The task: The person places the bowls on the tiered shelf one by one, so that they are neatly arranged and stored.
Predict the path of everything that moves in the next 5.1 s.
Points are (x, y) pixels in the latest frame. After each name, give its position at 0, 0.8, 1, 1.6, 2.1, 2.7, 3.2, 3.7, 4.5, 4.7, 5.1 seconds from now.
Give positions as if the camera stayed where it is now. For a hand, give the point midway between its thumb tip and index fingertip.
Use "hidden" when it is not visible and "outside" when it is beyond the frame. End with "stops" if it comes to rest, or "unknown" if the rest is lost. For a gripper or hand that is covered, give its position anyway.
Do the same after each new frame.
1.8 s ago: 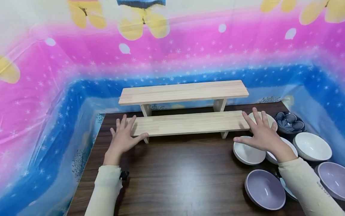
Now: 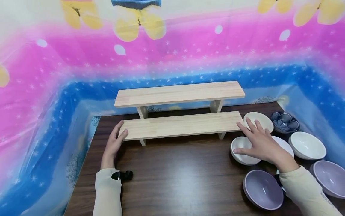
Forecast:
right hand: (228, 134) (228, 140) (228, 143) (227, 145) (228, 149) (228, 151) (229, 150) (230, 148) (230, 146) (230, 145) (229, 144)

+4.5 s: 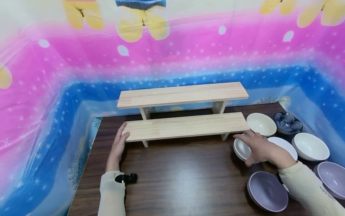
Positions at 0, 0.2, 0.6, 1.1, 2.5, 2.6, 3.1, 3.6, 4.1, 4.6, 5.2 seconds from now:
small white bowl: (250, 149) (249, 148) (248, 146) (247, 146) (244, 141) (244, 140) (240, 135) (233, 131) (225, 127) (217, 124) (207, 121)
right hand: (234, 147) (233, 146) (232, 145) (231, 145) (228, 141) (228, 140) (224, 135) (218, 132) (210, 128) (203, 124) (195, 122)

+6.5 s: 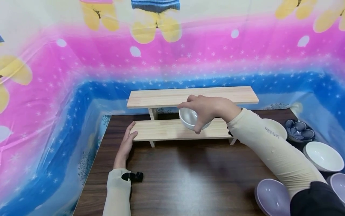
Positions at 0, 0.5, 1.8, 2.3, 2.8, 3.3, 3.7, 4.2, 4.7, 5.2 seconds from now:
small white bowl: (195, 118) (189, 116) (176, 105) (168, 100) (163, 96) (161, 95) (161, 94) (161, 92) (159, 92) (157, 92)
right hand: (182, 119) (177, 118) (163, 107) (155, 100) (153, 97) (150, 96) (150, 95) (150, 93) (147, 93) (145, 92)

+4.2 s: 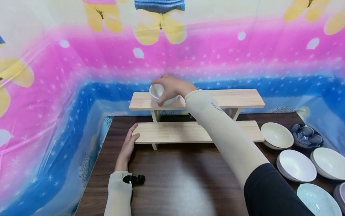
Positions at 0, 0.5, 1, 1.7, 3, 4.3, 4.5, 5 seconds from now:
small white bowl: (164, 94) (161, 94) (160, 94) (157, 93) stops
right hand: (152, 95) (150, 95) (148, 95) (146, 95) (182, 83) (213, 98) (219, 102) (231, 111)

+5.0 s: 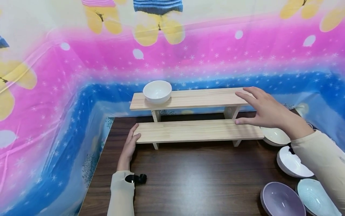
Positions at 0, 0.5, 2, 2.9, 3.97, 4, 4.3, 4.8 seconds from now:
right hand: (230, 109) (239, 115) (246, 143) (247, 156) (253, 173) (253, 174) (252, 179) (251, 182)

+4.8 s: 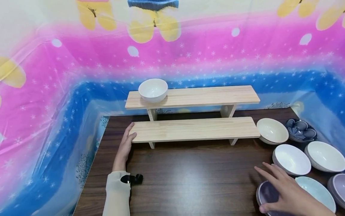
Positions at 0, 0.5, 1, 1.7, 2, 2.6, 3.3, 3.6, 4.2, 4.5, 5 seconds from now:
purple bowl: (278, 200) (278, 200) (278, 200) (276, 199) (276, 199) (275, 197) (275, 194) (276, 193) (275, 189) (274, 185) (271, 181)
right hand: (248, 181) (247, 188) (251, 194) (249, 195) (249, 196) (249, 194) (249, 191) (250, 190) (251, 187) (250, 183) (247, 180)

